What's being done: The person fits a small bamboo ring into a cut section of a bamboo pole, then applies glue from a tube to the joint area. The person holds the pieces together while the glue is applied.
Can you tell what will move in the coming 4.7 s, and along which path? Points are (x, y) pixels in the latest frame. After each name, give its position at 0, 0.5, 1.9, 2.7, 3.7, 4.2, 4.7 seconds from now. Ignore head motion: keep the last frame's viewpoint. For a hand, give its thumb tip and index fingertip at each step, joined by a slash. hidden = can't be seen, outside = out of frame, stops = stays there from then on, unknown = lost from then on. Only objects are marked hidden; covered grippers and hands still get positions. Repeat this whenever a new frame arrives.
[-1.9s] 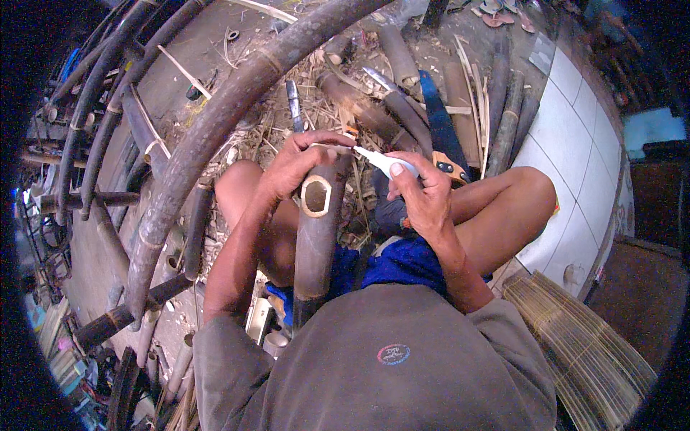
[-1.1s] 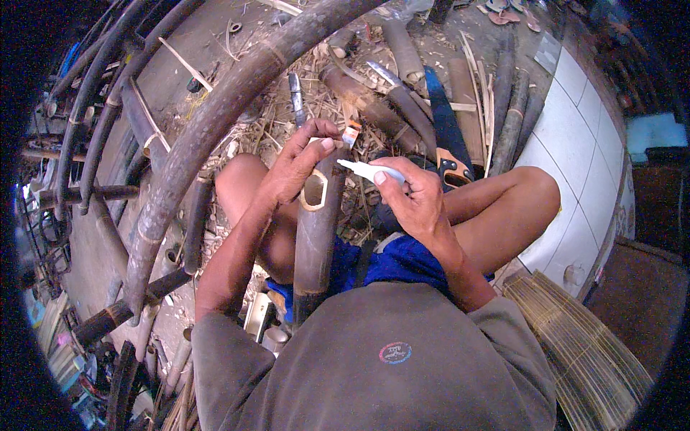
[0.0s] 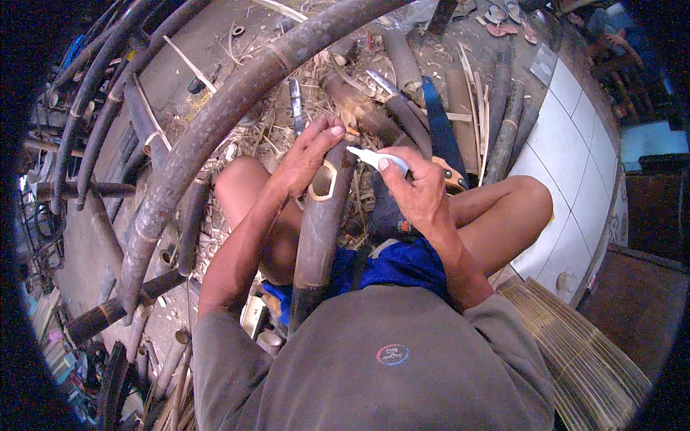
white glue bottle: (381, 161) (370, 186) (374, 190) (404, 153) (417, 147) (478, 156) (464, 156)
dark bamboo pole with cut holes: (315, 251) (313, 250) (314, 251) (318, 252) (333, 254) (327, 236) (311, 228)
left hand: (338, 128)/(343, 133) (339, 127)/(345, 132) (341, 127)/(344, 132) (342, 136)/(345, 135) (343, 175)/(330, 153) (337, 188)/(341, 170) (317, 170)/(341, 158)
right hand: (383, 162)/(380, 153) (376, 187)/(372, 177) (376, 191)/(374, 181) (411, 153)/(398, 148) (430, 147)/(413, 140) (491, 156)/(472, 150) (479, 159)/(462, 147)

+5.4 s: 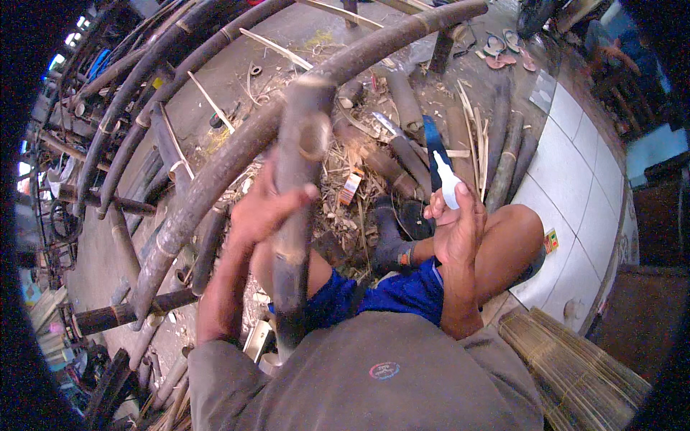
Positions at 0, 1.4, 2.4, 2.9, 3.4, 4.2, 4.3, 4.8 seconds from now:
white glue bottle: (447, 181) (361, 145) (298, 192) (330, 178) (353, 177) (347, 202) (346, 201) (341, 197)
dark bamboo pole with cut holes: (294, 221) (300, 167) (326, 190) (322, 201) (358, 158) (364, 152) stops
left hand: (312, 188)/(288, 145) (279, 173)/(250, 180) (272, 251)/(237, 255) (296, 255)/(265, 257) (334, 224)/(305, 218) (339, 219)/(312, 212) (338, 219)/(311, 211) (335, 221)/(322, 224)
right hand: (461, 185)/(446, 175) (370, 143)/(361, 148) (312, 194)/(310, 188) (337, 180)/(334, 179) (359, 174)/(354, 175) (350, 201)/(348, 198) (348, 199)/(346, 197) (341, 197)/(341, 191)

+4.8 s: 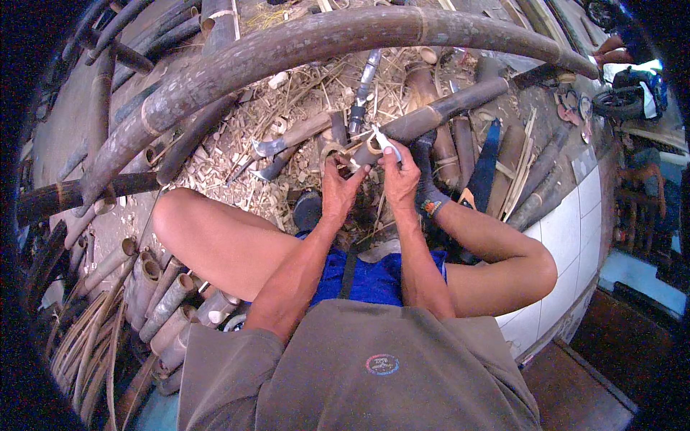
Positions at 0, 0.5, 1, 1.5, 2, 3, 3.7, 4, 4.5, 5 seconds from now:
white glue bottle: (387, 147) (384, 149) (383, 149) (385, 150) (384, 150) (388, 153) (416, 151) (414, 146) (425, 136) (431, 145)
left hand: (365, 167)/(346, 163) (357, 161)/(351, 160) (356, 157)/(347, 156) (358, 164)/(355, 165) (356, 161)/(352, 161) (363, 159)/(346, 150) (379, 170)/(357, 156) (382, 172)/(357, 151) (380, 171)/(360, 153) (389, 174)/(361, 153)
right hand: (389, 148)/(388, 140) (387, 153)/(386, 146) (386, 153)/(385, 147) (388, 155)/(387, 149) (386, 154)/(386, 148) (389, 158)/(390, 152) (418, 157)/(414, 150) (419, 150)/(415, 143) (430, 138)/(427, 130) (435, 148)/(433, 140)

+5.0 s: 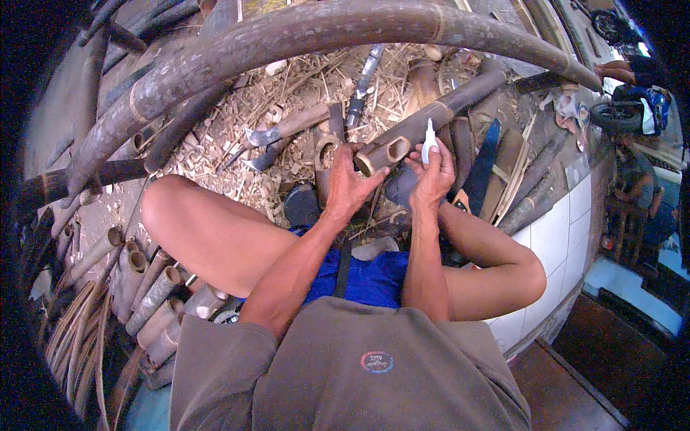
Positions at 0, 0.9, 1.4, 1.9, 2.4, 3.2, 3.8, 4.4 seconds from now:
white glue bottle: (430, 143) (451, 155) (448, 159) (435, 144) (430, 149) (410, 155) (412, 166) (415, 170)
dark bamboo pole with cut holes: (437, 114) (439, 125) (439, 133) (441, 125) (432, 115) stops
left hand: (386, 171)/(359, 148) (419, 204)/(396, 158) (419, 212)/(404, 176) (405, 191)/(388, 167) (372, 151)/(383, 162) (373, 156)/(372, 152) (374, 156)/(373, 144) (377, 159)/(370, 146)
right hand: (435, 147)/(432, 138) (454, 162)/(453, 150) (452, 166)/(452, 156) (435, 150)/(437, 143) (433, 152)/(431, 141) (415, 157)/(412, 149) (414, 170)/(413, 162) (416, 174)/(415, 165)

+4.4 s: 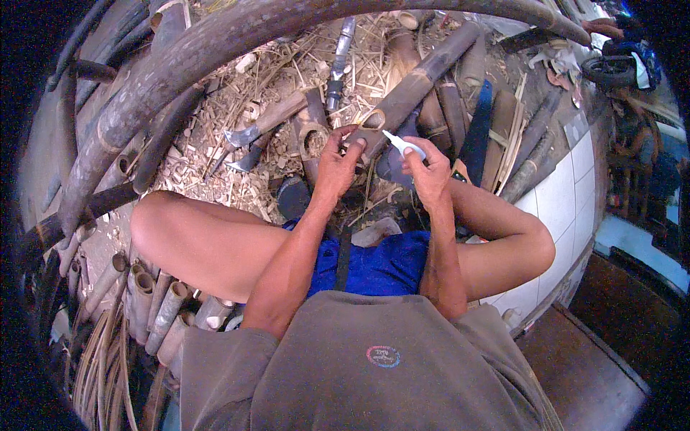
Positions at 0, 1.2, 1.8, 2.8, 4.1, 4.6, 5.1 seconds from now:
white glue bottle: (404, 145) (397, 151) (400, 150) (405, 145) (394, 158) (396, 154) (404, 145)
right hand: (406, 149)/(403, 141) (401, 154)/(396, 147) (402, 152)/(399, 145) (406, 148)/(404, 142) (398, 159)/(394, 153) (400, 155)/(397, 149) (407, 145)/(406, 138)

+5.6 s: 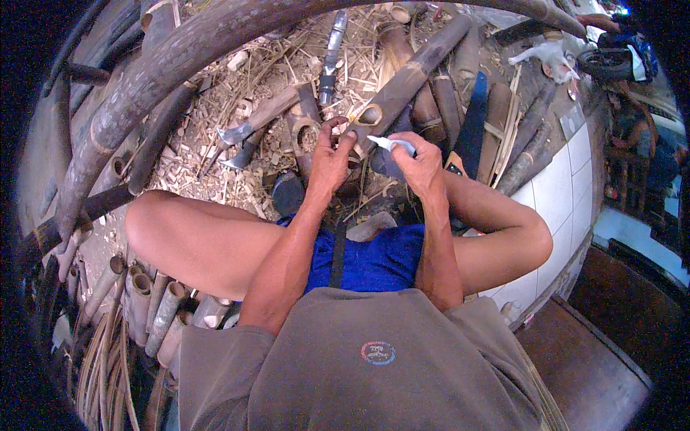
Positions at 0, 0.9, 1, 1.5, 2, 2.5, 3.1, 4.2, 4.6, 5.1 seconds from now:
white glue bottle: (392, 144) (400, 135) (401, 134) (399, 141) (410, 133) (407, 132) (413, 134) (410, 133) (412, 132) (417, 132)
dark bamboo pole with cut holes: (411, 77) (411, 76) (411, 76) (412, 76) (410, 78) (408, 76) (404, 76) stops
left hand: (353, 133)/(345, 121) (353, 133)/(340, 124) (353, 133)/(341, 124) (353, 131)/(341, 125) (356, 135)/(360, 137) (354, 138)/(334, 131) (358, 144)/(330, 119) (348, 131)/(320, 120) (344, 131)/(338, 130) (342, 128)/(350, 134)
right hand: (396, 146)/(393, 140) (402, 139)/(400, 133) (403, 139)/(401, 133) (403, 142)/(398, 136) (414, 135)/(409, 128) (412, 134)/(407, 127) (422, 134)/(413, 126) stops

